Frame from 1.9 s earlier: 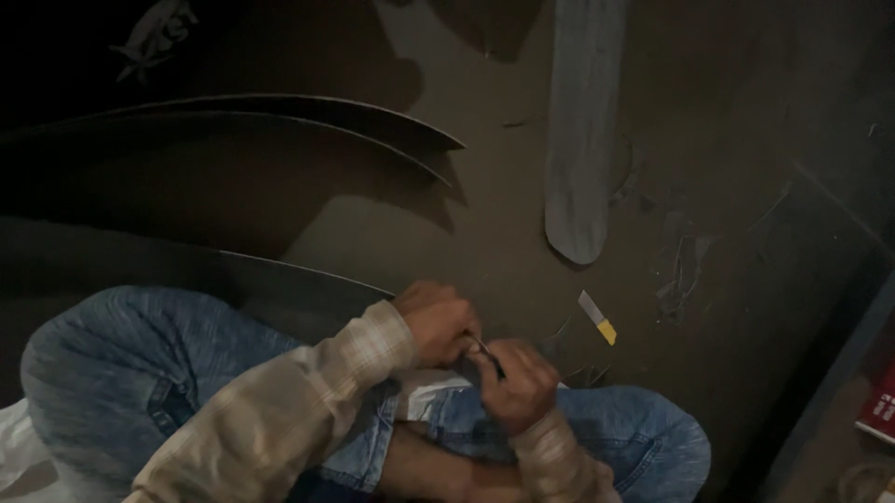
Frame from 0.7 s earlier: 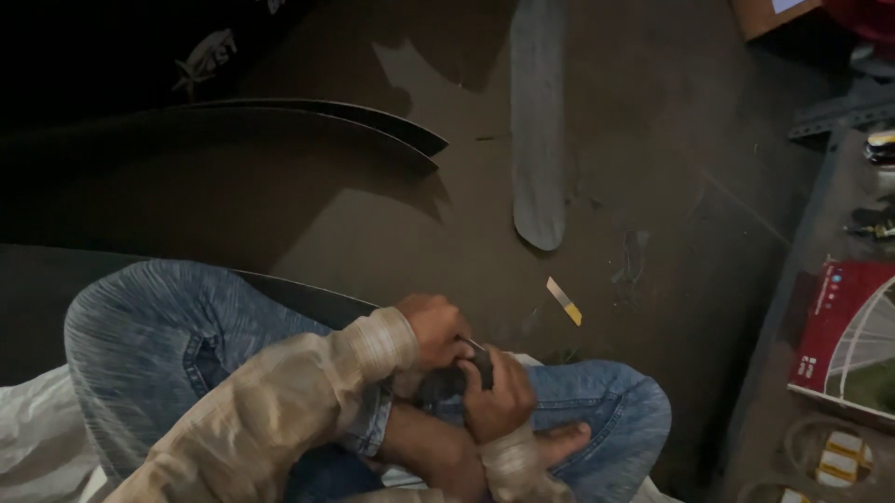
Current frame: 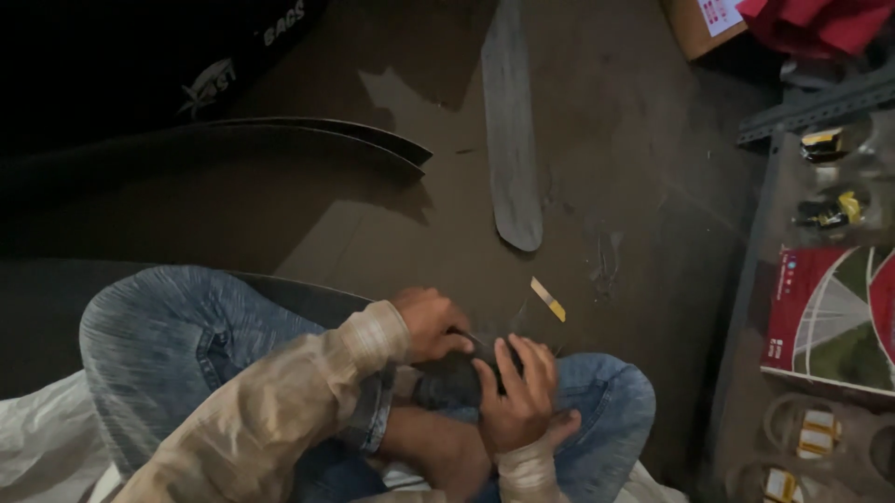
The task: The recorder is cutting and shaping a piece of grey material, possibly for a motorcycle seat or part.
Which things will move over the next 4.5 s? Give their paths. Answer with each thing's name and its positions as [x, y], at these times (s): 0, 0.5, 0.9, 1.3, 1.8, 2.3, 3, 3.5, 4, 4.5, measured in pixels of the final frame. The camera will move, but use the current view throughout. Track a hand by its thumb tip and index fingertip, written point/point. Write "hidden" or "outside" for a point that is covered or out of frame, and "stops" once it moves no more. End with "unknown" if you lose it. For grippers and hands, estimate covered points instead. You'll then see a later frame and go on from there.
left hand: [468, 349]/[461, 340] [468, 362]/[465, 353] [469, 358]/[466, 346] [468, 354]/[466, 342] [462, 362]/[462, 349] [458, 346]/[454, 337] [461, 334]/[457, 321] [456, 346]/[446, 322] [464, 325]/[444, 316] [465, 317]/[457, 311]
right hand: [480, 362]/[501, 341] [482, 364]/[490, 357] [491, 372]/[512, 349] [485, 373]/[518, 356] [496, 375]/[497, 354] [479, 359]/[484, 358] [483, 347]/[484, 341] [492, 338]/[501, 356] [505, 319]/[499, 337] [506, 307]/[498, 310]

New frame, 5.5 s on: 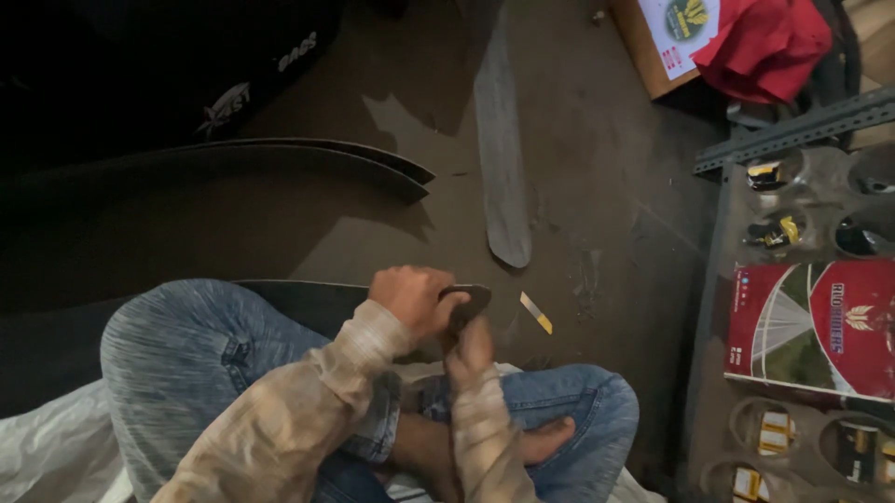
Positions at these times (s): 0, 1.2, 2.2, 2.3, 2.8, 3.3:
long grey strip with rounded end: [308, 306] [309, 313] [315, 309] [313, 311] [312, 320] [400, 323]
cutter blade with yellow grip: [536, 313] [543, 324] [462, 292] [460, 289] [528, 315] [498, 328]
left hand: [466, 297]/[446, 294] [438, 299]/[419, 298] [430, 293]/[425, 295] [429, 293]/[424, 294] [439, 308]/[416, 309] [456, 292]/[445, 279]
right hand: [462, 322]/[455, 308] [537, 335]/[543, 332] [460, 314]/[453, 283] [457, 310]/[451, 280] [524, 341]/[527, 316] [485, 331]/[478, 324]

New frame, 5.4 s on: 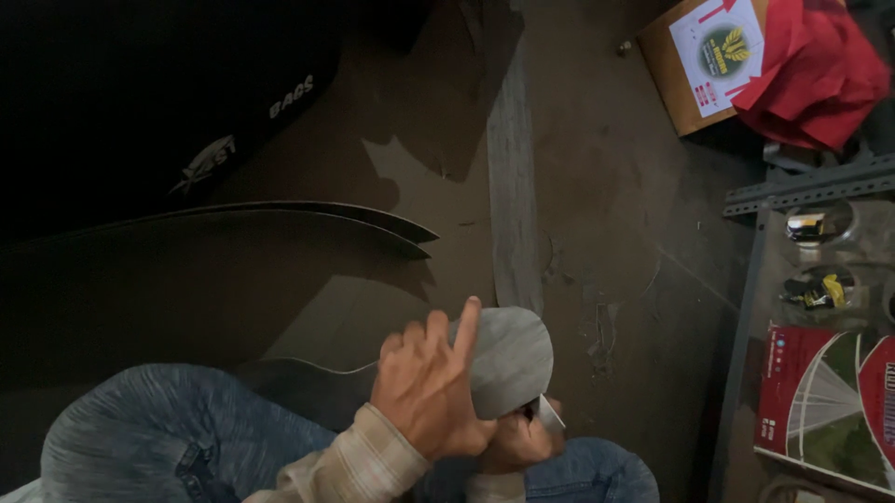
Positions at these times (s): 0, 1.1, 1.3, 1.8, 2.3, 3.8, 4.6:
long grey strip with rounded end: [496, 363] [477, 451] [528, 476] [492, 500] [486, 501] outside outside
cutter blade with yellow grip: [550, 416] outside [668, 496] [551, 459] [553, 490] [593, 502] outside
left hand: [482, 422]/[464, 302] [381, 502]/[199, 225] [463, 422]/[459, 401] [531, 502]/[479, 428] [538, 468]/[507, 445] [552, 489]/[515, 465] [550, 484]/[516, 466]
right hand: [516, 461]/[522, 470] outside [667, 502]/[641, 493] [544, 475]/[547, 481] [538, 485]/[538, 494] [552, 473]/[564, 502] [566, 489]/[568, 500]

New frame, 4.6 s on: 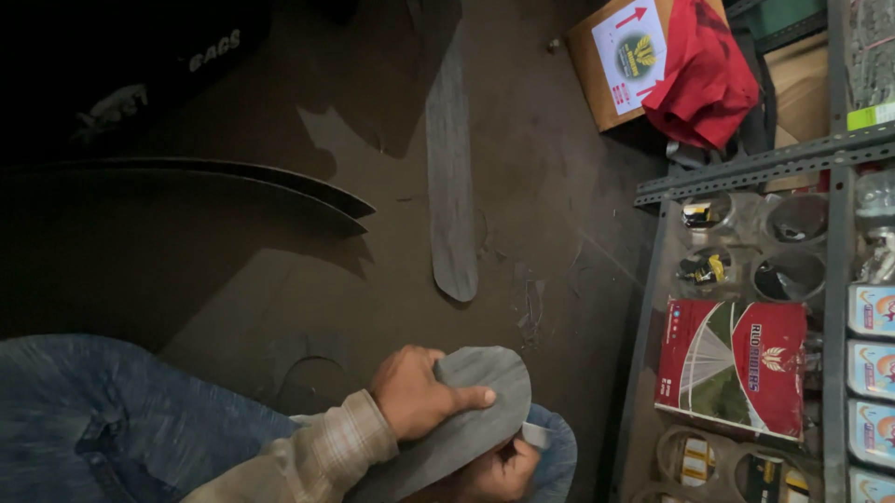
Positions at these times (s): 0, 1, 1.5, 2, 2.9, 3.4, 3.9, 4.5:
long grey strip with rounded end: [445, 444] [447, 445] [448, 443] [445, 435] [488, 458] [459, 465] [452, 456] [481, 475]
cutter blade with yellow grip: [533, 435] hidden hidden [529, 398] [564, 405] [550, 418] [534, 432] [570, 437]
left hand: [490, 400]/[458, 394] [492, 399]/[467, 395] [490, 395]/[467, 390] [488, 389]/[459, 386] [500, 446]/[462, 428] [497, 430]/[464, 422] [489, 420]/[463, 413] [503, 455]/[462, 432]

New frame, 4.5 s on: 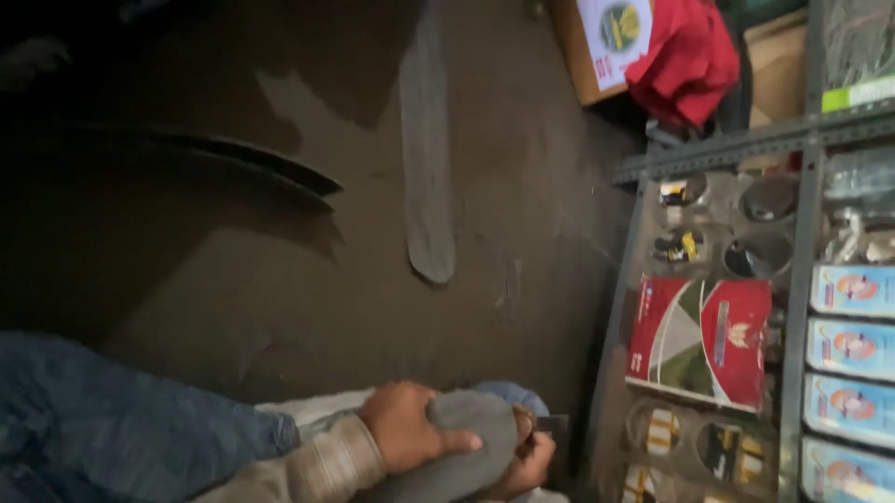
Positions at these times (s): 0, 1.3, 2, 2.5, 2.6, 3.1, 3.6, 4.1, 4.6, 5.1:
long grey strip with rounded end: [454, 468] [437, 474] [485, 469] [432, 458] [287, 434] [242, 441] [211, 444] [218, 429] [238, 408] [399, 377]
cutter blade with yellow grip: [545, 425] [520, 478] [508, 409] [516, 429] [510, 417] [461, 379] [470, 325] [444, 345] [444, 296] [507, 346]
left hand: [477, 448]/[436, 423] [481, 438]/[441, 425] [484, 489]/[447, 452] [457, 434]/[426, 416] [440, 418]/[418, 410] [394, 385]/[387, 382] [366, 369]/[363, 371] [373, 363]/[371, 361] [373, 362]/[372, 359] [410, 345]/[374, 351]
right hand: [499, 410]/[508, 417] [509, 460]/[509, 449] [508, 379]/[510, 382] [524, 429]/[522, 428] [514, 423]/[518, 421] [470, 407]/[480, 386] [472, 373]/[476, 339] [463, 393]/[465, 358] [443, 343]/[455, 311] [512, 374]/[524, 356]

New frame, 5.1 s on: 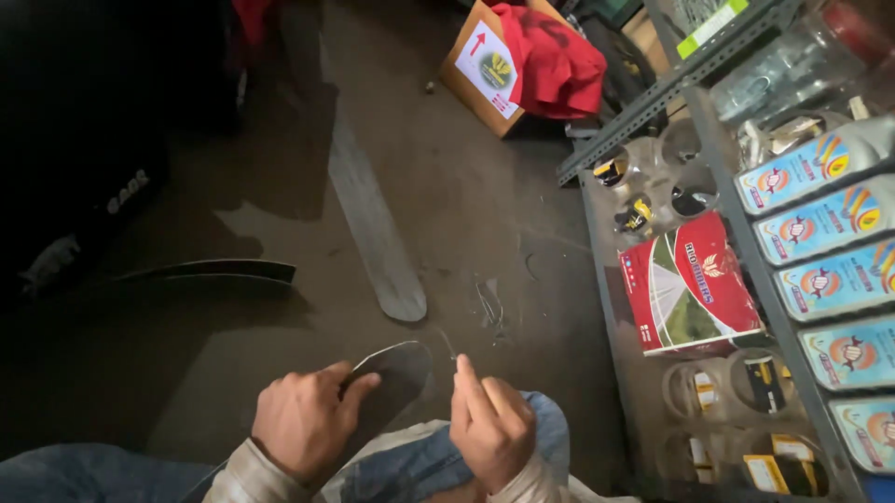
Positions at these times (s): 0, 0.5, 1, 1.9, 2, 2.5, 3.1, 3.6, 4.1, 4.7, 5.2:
long grey strip with rounded end: [375, 402] [381, 383] [343, 384] [398, 424] [404, 423] [382, 432] [382, 436] [395, 401] [378, 393] [375, 423] [390, 395]
cutter blade with yellow grip: [452, 349] [403, 355] [428, 363] [470, 376] [472, 383] [488, 379] [502, 376] [395, 388] [521, 334] [470, 407] [388, 383]
left hand: [374, 373]/[350, 389] [350, 404]/[346, 415] [339, 347]/[302, 355] [387, 388]/[360, 408] [393, 389]/[366, 408] [387, 390]/[384, 340] [391, 428]/[367, 424] [370, 420]/[365, 420] [362, 397]/[345, 398] [383, 403]/[368, 383] [369, 418]/[367, 409]
right hand: [466, 372]/[466, 351] [433, 398]/[420, 361] [440, 387]/[441, 369] [442, 397]/[475, 391] [439, 400]/[474, 393] [471, 365]/[474, 362] [496, 398]/[499, 389] [427, 413]/[422, 394] [529, 369]/[527, 348] [495, 406]/[502, 406] [416, 416]/[413, 394]

